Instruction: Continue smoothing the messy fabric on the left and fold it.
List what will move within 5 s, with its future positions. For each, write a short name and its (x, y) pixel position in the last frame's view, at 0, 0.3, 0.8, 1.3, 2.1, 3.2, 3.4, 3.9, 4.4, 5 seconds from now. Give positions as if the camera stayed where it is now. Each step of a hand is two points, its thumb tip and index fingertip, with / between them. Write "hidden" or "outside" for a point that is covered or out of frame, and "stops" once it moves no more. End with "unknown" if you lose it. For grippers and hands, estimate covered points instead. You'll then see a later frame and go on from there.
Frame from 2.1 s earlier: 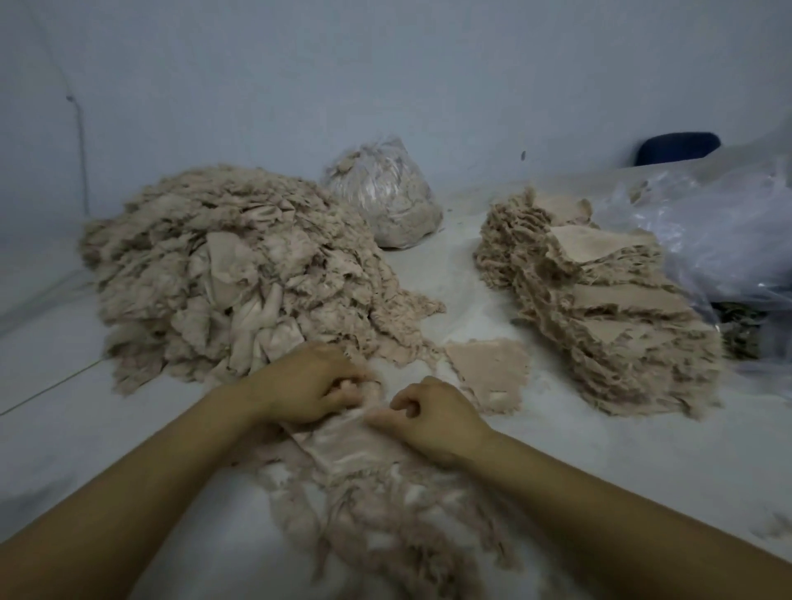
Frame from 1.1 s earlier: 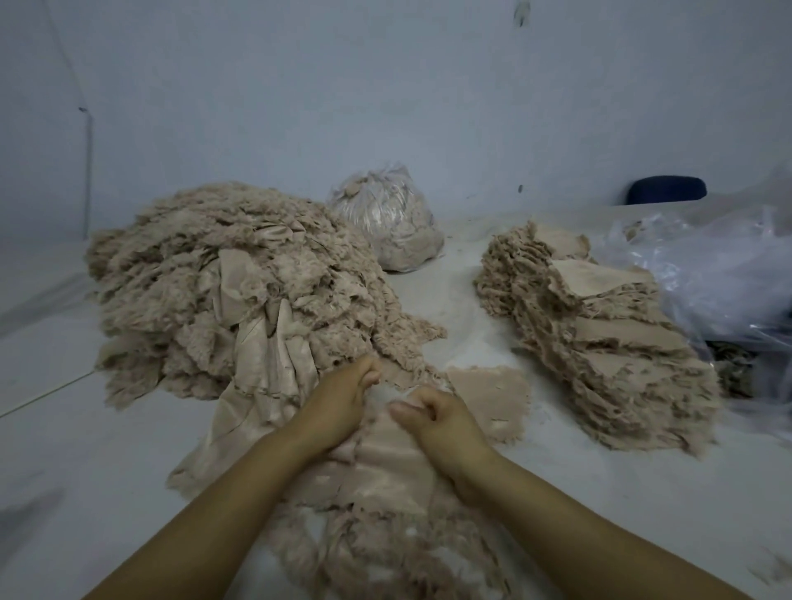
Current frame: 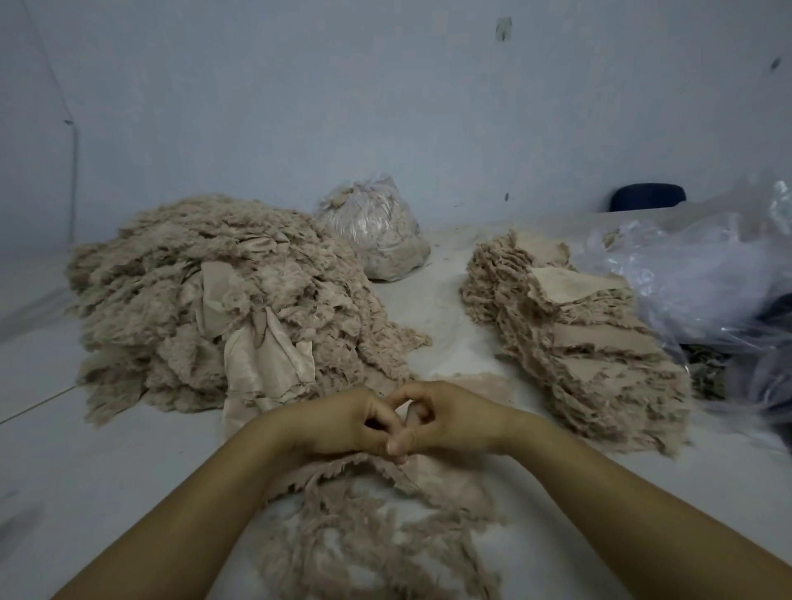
small beige fabric piece: (443, 478) (449, 444) (431, 429) (424, 462) (452, 397) (480, 388) stops
small beige fabric piece: hidden hidden hidden hidden hidden (356, 422) (339, 429) (322, 428) (366, 460) (401, 421)
long beige satin fabric strip: (266, 377) (259, 378) (246, 420) (246, 420) (246, 420) (254, 395) (247, 384) (244, 380) (249, 399) (251, 403)
frayed beige fabric scraps: (371, 544) (371, 544) (371, 544) (371, 544) (371, 544) (366, 518) (378, 506) (411, 522) (431, 572) (412, 592)
left hand: (406, 453)/(411, 455) (379, 450)/(381, 423) (412, 385)/(408, 406) (395, 405)/(385, 428) (424, 372)/(424, 367) (355, 389)/(350, 411) (359, 388)/(358, 396) (336, 393)/(324, 412) (393, 425)/(390, 435) (400, 405)/(400, 372)
right hand: (380, 448)/(377, 419) (410, 388)/(429, 401) (435, 350)/(447, 383) (425, 406)/(420, 425) (442, 350)/(441, 365) (353, 439)/(369, 425) (396, 422)/(404, 435) (452, 419)/(467, 421) (420, 458)/(470, 491) (421, 376)/(398, 397)

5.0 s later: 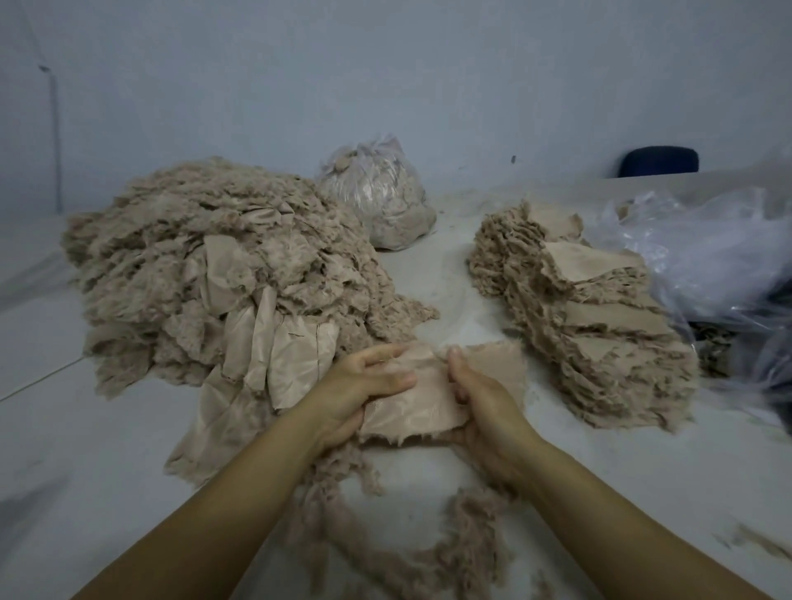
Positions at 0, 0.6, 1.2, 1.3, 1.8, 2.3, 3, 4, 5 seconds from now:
small beige fabric piece: (415, 398) (457, 404) (483, 382) (468, 390) (469, 358) (504, 382) (469, 349) (462, 351) (465, 334)
long beige satin fabric strip: (262, 377) (262, 377) (262, 377) (262, 377) (262, 377) (262, 377) (262, 377) (262, 377) (245, 355)
frayed beige fabric scraps: (415, 544) (415, 544) (415, 544) (415, 544) (415, 544) (415, 544) (415, 544) (415, 544) (367, 505)
left hand: (415, 385)/(413, 350) (420, 345)/(421, 369) (454, 357)/(462, 377) (457, 369)/(462, 369) (455, 305)/(459, 317) (423, 341)/(428, 344) (434, 375)/(428, 365) (433, 361)/(427, 350) (317, 366)/(294, 362)
right hand: (435, 355)/(411, 375) (455, 380)/(450, 397) (480, 339)/(465, 341) (474, 350)/(459, 353) (505, 361)/(508, 382) (509, 375)/(509, 387) (513, 352)/(498, 350) (471, 385)/(465, 370) (340, 373)/(344, 396)

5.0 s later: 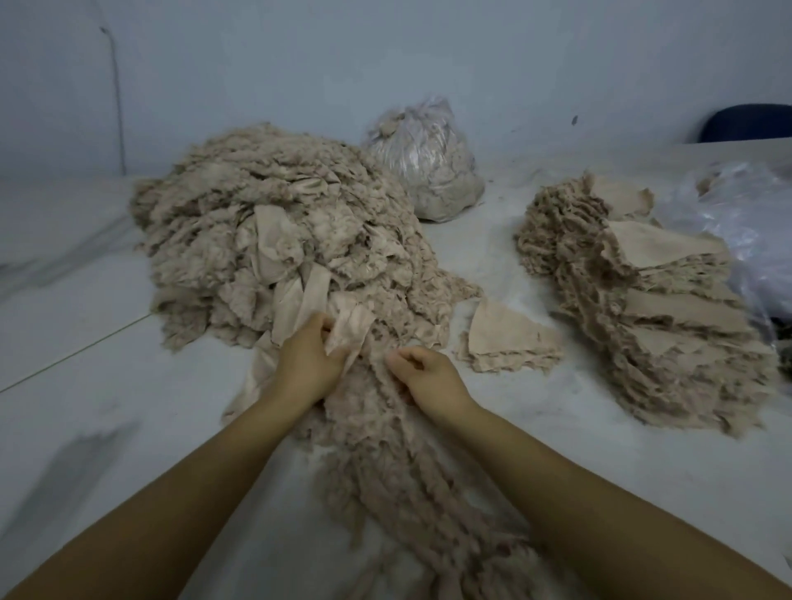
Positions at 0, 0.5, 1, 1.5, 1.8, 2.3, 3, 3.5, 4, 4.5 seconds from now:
small beige fabric piece: (350, 329) (413, 365) (445, 339) (472, 323) (484, 313) (496, 320) (515, 335) (508, 320) (478, 291) (509, 299)
long beige satin fabric strip: (291, 324) (313, 319) (306, 320) (314, 306) (311, 331) (311, 335) (314, 345) stops
frayed beige fabric scraps: (402, 476) (412, 452) stops
left hand: (358, 340)/(337, 334) (419, 329)/(417, 305) (391, 273)/(398, 288) (428, 353)/(431, 346) (461, 368)/(459, 345) (453, 348)/(442, 360) (482, 334)/(471, 329) (494, 300)/(484, 320) (437, 266)/(446, 289) (459, 274)/(460, 298)
right hand: (381, 349)/(384, 372) (419, 336)/(429, 351) (460, 332)/(450, 355) (484, 325)/(485, 347) (489, 322)/(486, 341) (521, 315)/(507, 326) (466, 327)/(461, 326) (487, 309)/(485, 339) (518, 337)/(530, 373) (508, 320)/(511, 338)

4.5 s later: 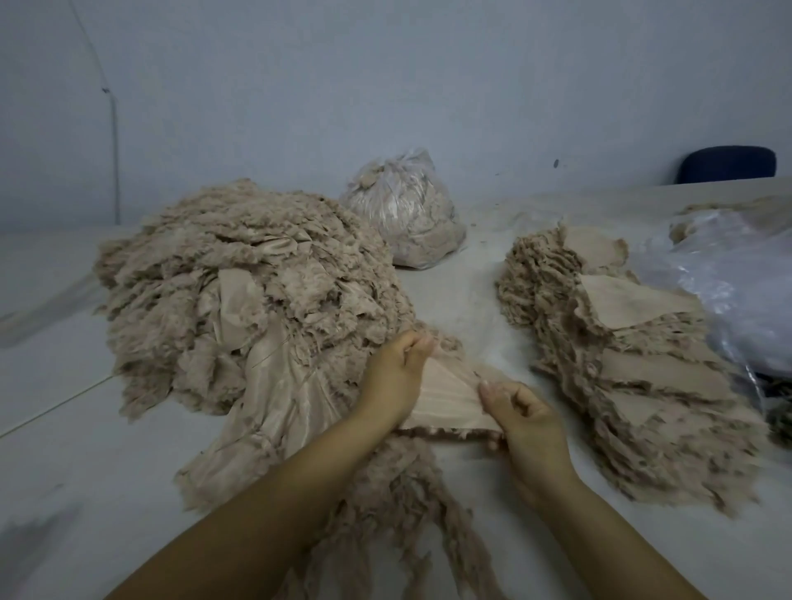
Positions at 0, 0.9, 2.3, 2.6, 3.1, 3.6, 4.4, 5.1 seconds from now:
small beige fabric piece: (445, 398) (493, 387) (467, 403) stops
small beige fabric piece: hidden hidden (321, 421) (391, 396) (412, 431) (451, 412) (473, 407) (512, 407)
long beige satin fabric strip: (272, 414) (272, 414) (262, 374) (291, 411) (344, 498) (371, 504) (395, 514) (395, 514)
frayed beige fabric scraps: (396, 507) (396, 507) (352, 517) (458, 549) stops
left hand: (429, 334)/(428, 361) (440, 350)/(441, 360) (350, 385)/(359, 384) (422, 361)/(404, 370) (420, 381)/(405, 402) (428, 418)/(432, 409) (446, 353)/(449, 364) (431, 362)/(429, 355)
right hand: (479, 383)/(484, 404) (455, 425)/(465, 388) (363, 462)/(387, 433) (381, 413)/(384, 410) (440, 391)/(424, 399) (476, 374)/(454, 387) (478, 399)/(478, 423) (554, 373)/(537, 392)

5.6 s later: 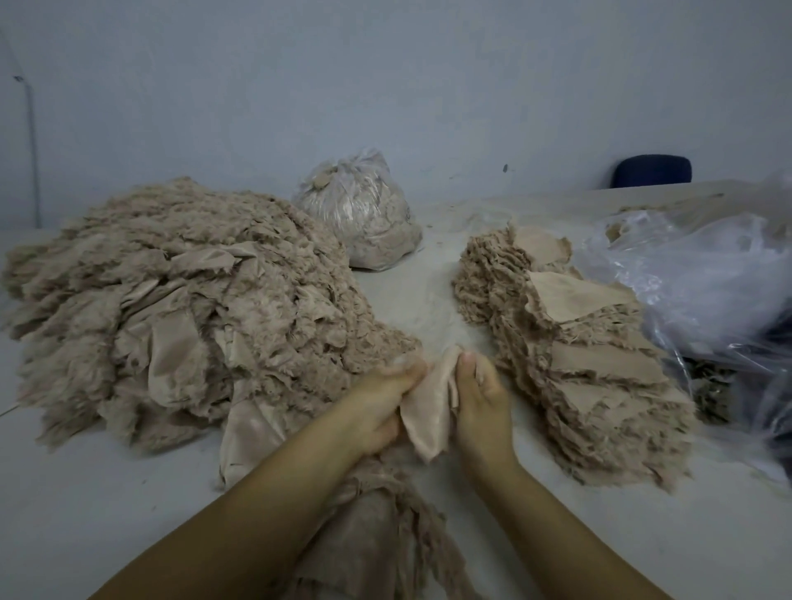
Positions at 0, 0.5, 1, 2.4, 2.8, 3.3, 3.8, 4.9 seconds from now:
small beige fabric piece: (431, 406) (441, 390) (429, 415) stops
small beige fabric piece: hidden hidden hidden (435, 456) (400, 449) (370, 437) (378, 422) (377, 437)
long beige satin fabric strip: (353, 538) (353, 538) (353, 538) (313, 537) (266, 503) (306, 527) (263, 497) (321, 535)
left hand: (425, 355)/(446, 368) (412, 349)/(412, 368) (403, 438)/(398, 424) (412, 422)/(418, 436) (382, 389)/(393, 402) (344, 368)/(355, 373) (350, 371)/(369, 376) (359, 362)/(352, 400)
right hand: (467, 353)/(451, 380) (483, 363)/(484, 368) (412, 410)/(408, 408) (464, 392)/(454, 409) (410, 427)/(414, 446) (409, 444)/(430, 495) (365, 465)/(361, 462) (425, 402)/(432, 433)

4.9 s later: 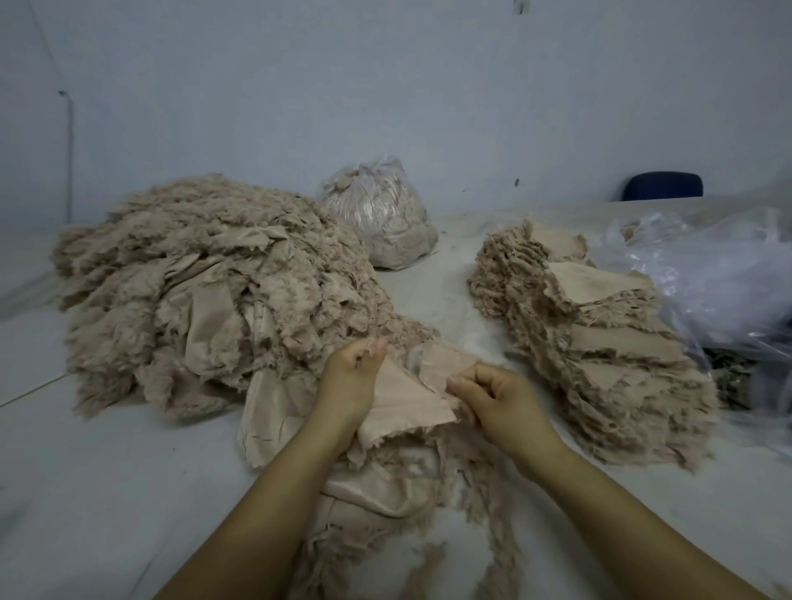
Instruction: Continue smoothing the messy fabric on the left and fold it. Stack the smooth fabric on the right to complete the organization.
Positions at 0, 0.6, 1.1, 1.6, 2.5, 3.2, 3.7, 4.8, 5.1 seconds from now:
small beige fabric piece: (402, 406) (402, 409) (440, 365) (433, 351) (459, 368) stops
small beige fabric piece: hidden hidden hidden hidden (377, 452) (420, 429) (447, 455) (456, 430) (444, 453)
long beige satin fabric strip: (353, 482) (365, 483) (376, 483) (376, 483) (331, 491) (372, 482) (375, 491) (347, 459) (365, 473)
left hand: (385, 337)/(379, 369) (394, 344)/(404, 365) (402, 350)/(416, 350) (414, 331)/(416, 317) (396, 376)/(390, 394) (343, 341)/(359, 362) (433, 416)/(428, 435) (416, 377)/(417, 395) (414, 373)/(404, 392)
right hand: (447, 376)/(455, 405) (426, 385)/(429, 396) (453, 352)/(439, 354) (458, 332)/(468, 336) (377, 420)/(393, 439) (421, 391)/(437, 413) (425, 385)/(438, 412) (476, 367)/(483, 387) (412, 414)/(411, 424)

